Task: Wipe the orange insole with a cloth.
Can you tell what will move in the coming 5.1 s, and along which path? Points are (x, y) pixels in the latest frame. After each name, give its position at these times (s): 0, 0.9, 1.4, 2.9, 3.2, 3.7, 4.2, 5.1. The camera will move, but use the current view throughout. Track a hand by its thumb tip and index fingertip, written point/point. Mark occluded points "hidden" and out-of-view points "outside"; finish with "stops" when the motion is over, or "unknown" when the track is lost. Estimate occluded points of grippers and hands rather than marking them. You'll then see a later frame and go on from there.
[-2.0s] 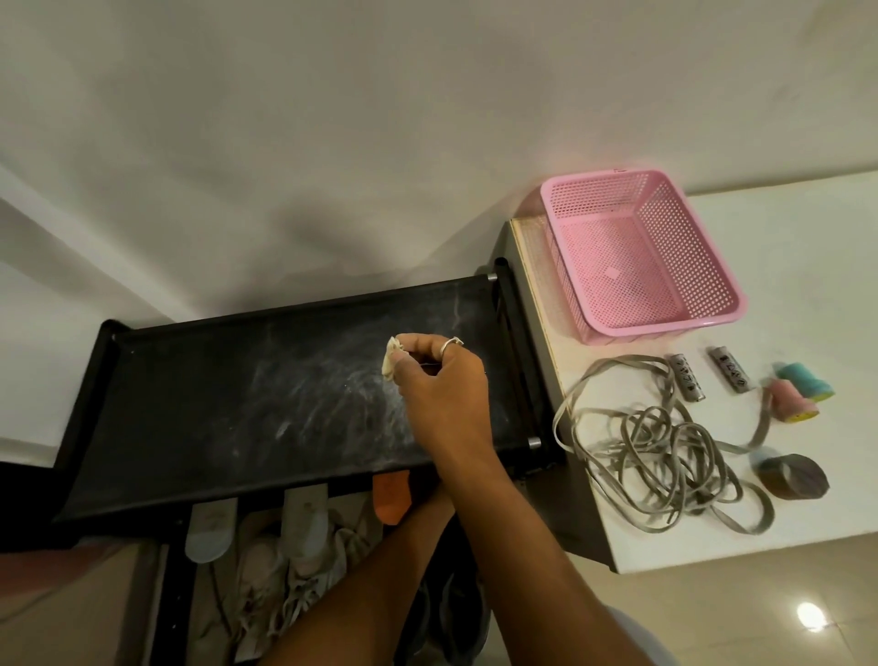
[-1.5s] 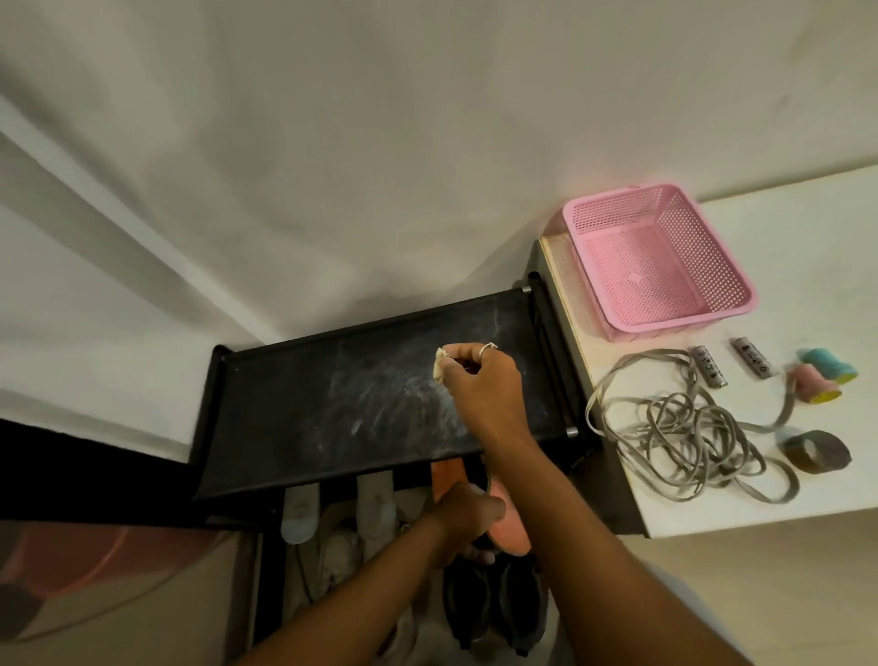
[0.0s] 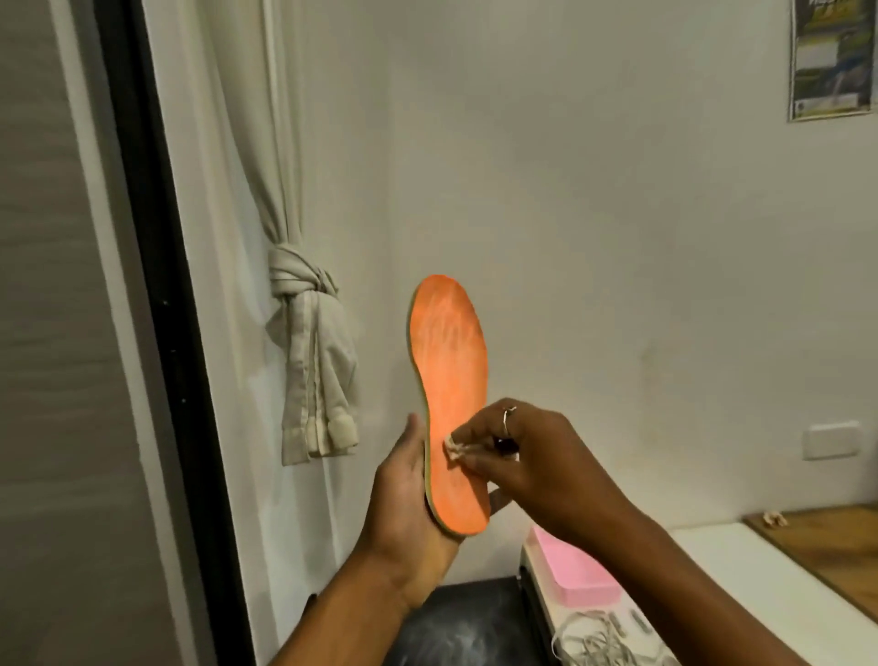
orange insole: (454, 401) (423, 389) (422, 386) (439, 394) (461, 386) (459, 382) (461, 384) (471, 393)
small crumpled white cloth: (454, 448) (410, 500) (421, 489) (438, 502) (447, 434) (444, 420) (443, 424) (473, 426)
left hand: (422, 417)/(484, 414) (389, 394)/(467, 409) (383, 396)/(460, 401) (402, 401)/(478, 415) (423, 407)/(497, 419) (430, 400)/(501, 407) (430, 392)/(506, 407) (437, 403)/(489, 408)
right hand: (463, 457)/(455, 445) (417, 506)/(409, 498) (430, 484)/(428, 477) (440, 502)/(433, 491) (448, 436)/(446, 422) (450, 423)/(440, 413) (447, 427)/(440, 416) (482, 424)/(481, 417)

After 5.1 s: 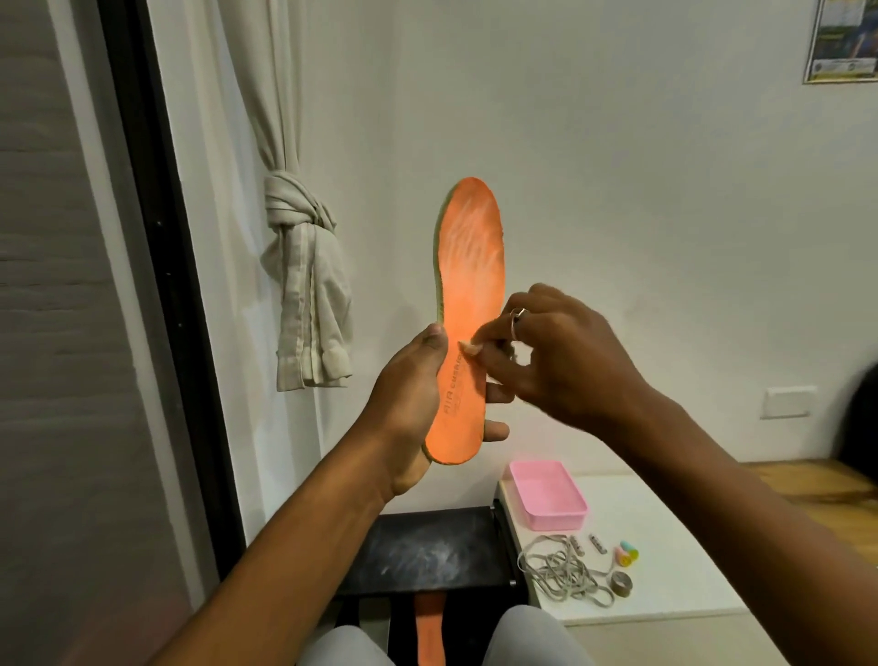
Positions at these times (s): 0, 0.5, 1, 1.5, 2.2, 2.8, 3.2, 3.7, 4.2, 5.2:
orange insole: (468, 319) (469, 324) (472, 317) (469, 318) (450, 339) (448, 332) (457, 333) (426, 373) (434, 388) (443, 396)
small crumpled white cloth: (468, 349) (447, 405) (461, 355) (448, 333) (441, 407) (460, 362) (459, 348) (422, 404) (417, 359) (429, 341)
left hand: (436, 325)/(483, 335) (435, 328)/(481, 338) (436, 327)/(490, 338) (411, 318)/(491, 328) (421, 339)/(458, 346) (421, 339)/(453, 340) (441, 351)/(472, 347) (373, 300)/(456, 322) (403, 314)/(470, 327) (422, 315)/(485, 329)
right hand: (476, 346)/(475, 342) (457, 404)/(445, 403) (467, 353)/(464, 348) (457, 336)/(454, 327) (447, 408)/(441, 403) (473, 363)/(467, 360) (474, 347)/(467, 342) (434, 416)/(424, 385) (428, 362)/(423, 354) (439, 346)/(434, 337)

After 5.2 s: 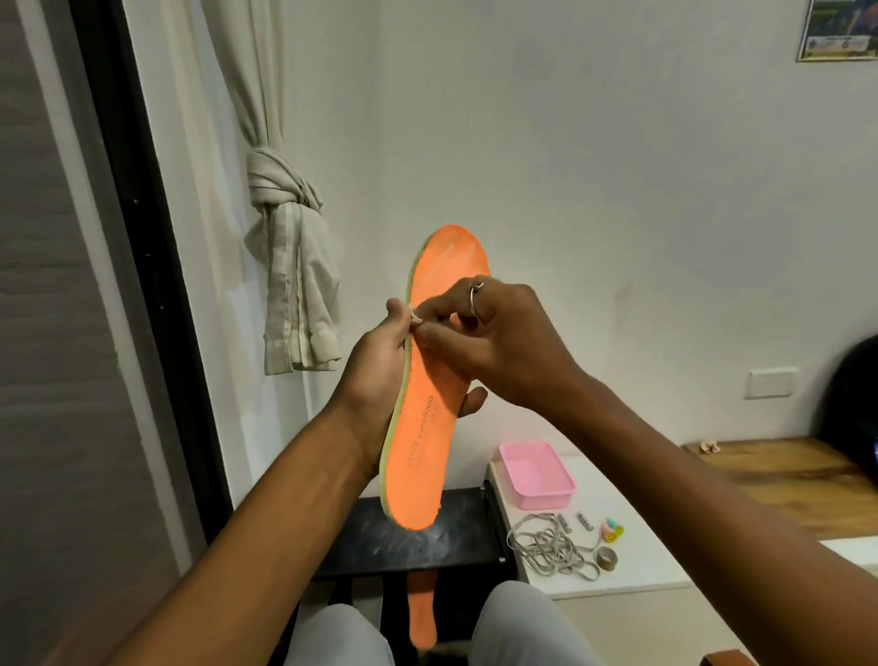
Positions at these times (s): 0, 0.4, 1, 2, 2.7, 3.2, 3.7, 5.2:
orange insole: (431, 376) (430, 373) (442, 372) (424, 368) (409, 383) (411, 397) (427, 401) (429, 404)
small crumpled white cloth: (416, 320) (417, 326) (456, 315) (383, 370) (387, 354) (386, 365) (413, 284) (444, 315)
left hand: (408, 294)/(473, 308) (400, 291)/(470, 307) (409, 294)/(465, 324) (387, 279)/(459, 306) (356, 284)/(433, 290) (365, 288)/(431, 292) (385, 292)/(455, 293) (393, 288)/(465, 297)
right hand: (426, 325)/(421, 316) (429, 330)/(422, 323) (470, 315)/(467, 316) (405, 381)/(392, 356) (407, 356)/(391, 341) (404, 360)/(387, 348) (435, 284)/(414, 279) (464, 314)/(446, 312)

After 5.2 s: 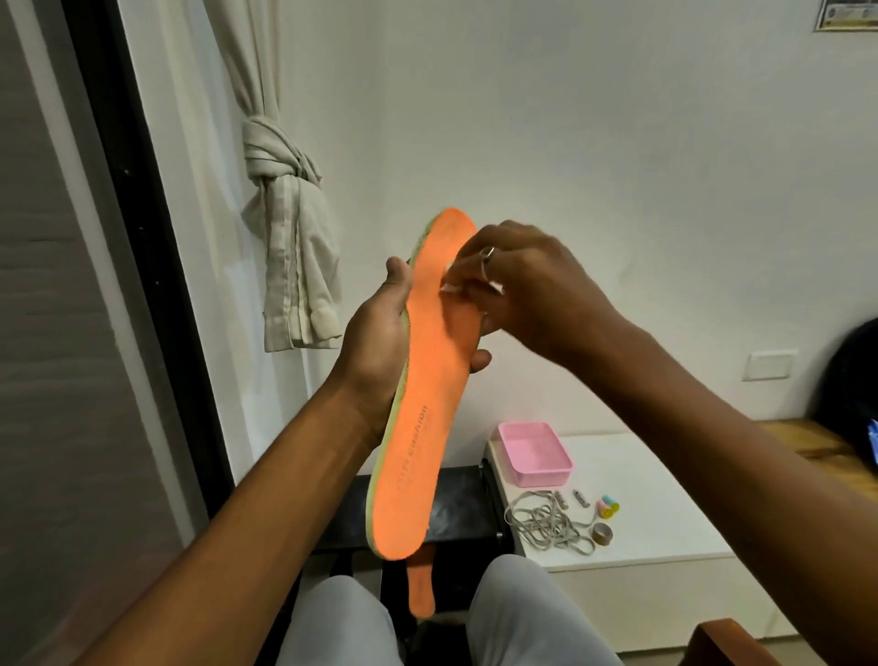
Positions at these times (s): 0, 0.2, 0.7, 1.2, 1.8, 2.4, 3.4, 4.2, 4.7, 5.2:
orange insole: (432, 379) (427, 381) (431, 381) (440, 387) (435, 387) (449, 392) (440, 387) stops
small crumpled white cloth: (449, 288) (428, 327) (442, 322) (473, 256) (430, 286) (461, 244) (453, 301) (475, 299) (437, 346) (428, 315)
left hand: (397, 259)/(469, 271) (390, 261)/(463, 273) (390, 259)/(460, 278) (411, 252)/(480, 275) (412, 258)/(479, 278) (427, 259)/(494, 284) (414, 260)/(473, 280) (416, 259)/(482, 290) (411, 259)/(470, 291) (410, 256)/(472, 302)
right hand: (469, 287)/(450, 286) (453, 324)/(429, 325) (457, 315)/(440, 324) (484, 255)/(469, 253) (453, 286)/(437, 282) (483, 247)/(464, 238) (473, 298)/(453, 301) (486, 295)/(471, 298) (461, 342)/(438, 341) (449, 313)/(438, 305)

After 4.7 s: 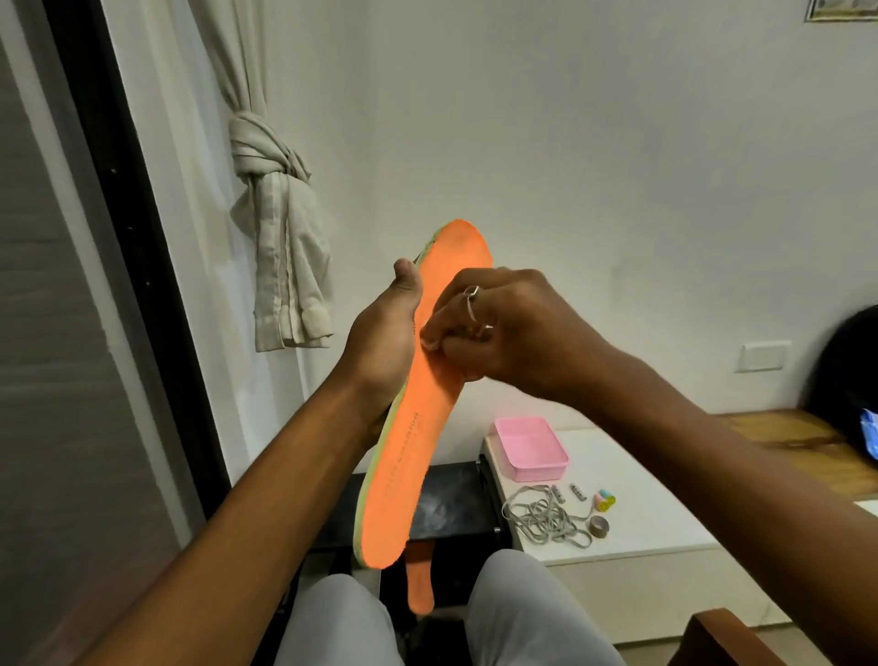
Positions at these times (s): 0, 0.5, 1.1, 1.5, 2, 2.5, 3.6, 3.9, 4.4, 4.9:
small crumpled white cloth: (429, 343) (420, 312) (448, 281) (477, 277) (437, 338) (474, 281) (455, 241) (451, 245) (453, 280) (411, 317)
left hand: (402, 255)/(462, 287) (401, 252)/(464, 298) (416, 261)/(477, 274) (421, 261)/(478, 274) (412, 264)/(473, 298) (413, 256)/(469, 280) (414, 260)/(483, 286) (412, 253)/(480, 285) (415, 256)/(475, 277) (392, 254)/(452, 295)
right hand: (453, 339)/(430, 337) (441, 309)/(430, 302) (474, 284)/(453, 280) (492, 279)/(476, 276) (456, 338)/(441, 340) (480, 279)/(473, 275) (477, 244)/(458, 237) (472, 245)/(457, 238) (474, 280)/(454, 277) (431, 322)/(415, 313)

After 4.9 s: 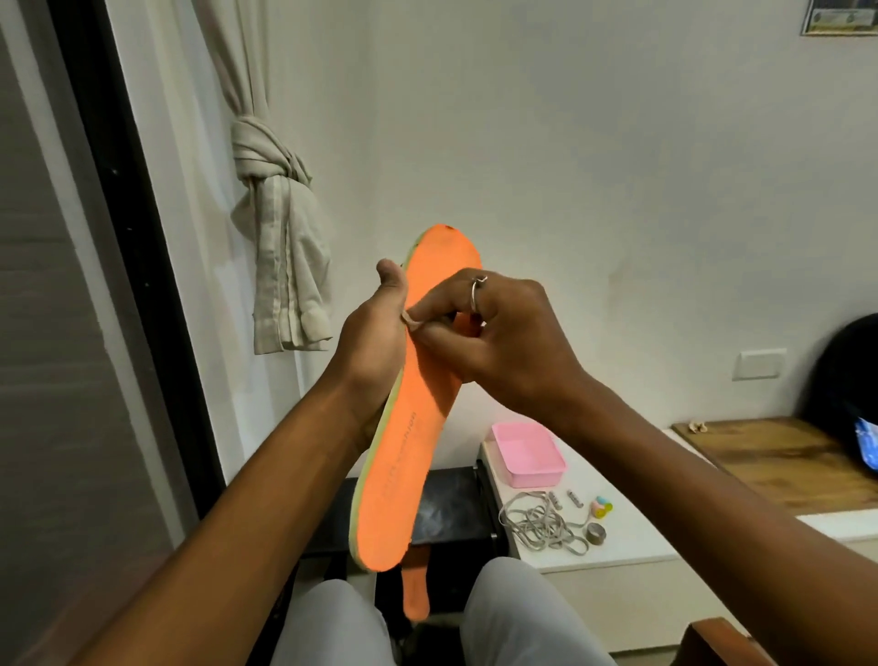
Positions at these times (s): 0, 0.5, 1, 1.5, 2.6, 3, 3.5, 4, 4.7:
small crumpled white cloth: (410, 321) (395, 373) (394, 330) (417, 294) (416, 311) (420, 292) (424, 299) (439, 282) (428, 325)
left hand: (392, 258)/(451, 300) (382, 250)/(434, 307) (376, 255)/(449, 283) (387, 255)/(460, 269) (403, 260)/(469, 288) (403, 261)/(470, 283) (402, 263)/(465, 286) (391, 257)/(445, 275) (391, 259)/(433, 288)
right hand: (430, 326)/(415, 318) (412, 371)/(402, 364) (415, 326)/(401, 319) (442, 297)/(422, 295) (442, 307)/(424, 300) (445, 290)/(427, 283) (446, 298)/(433, 290) (463, 282)/(444, 279) (451, 321)/(429, 321)

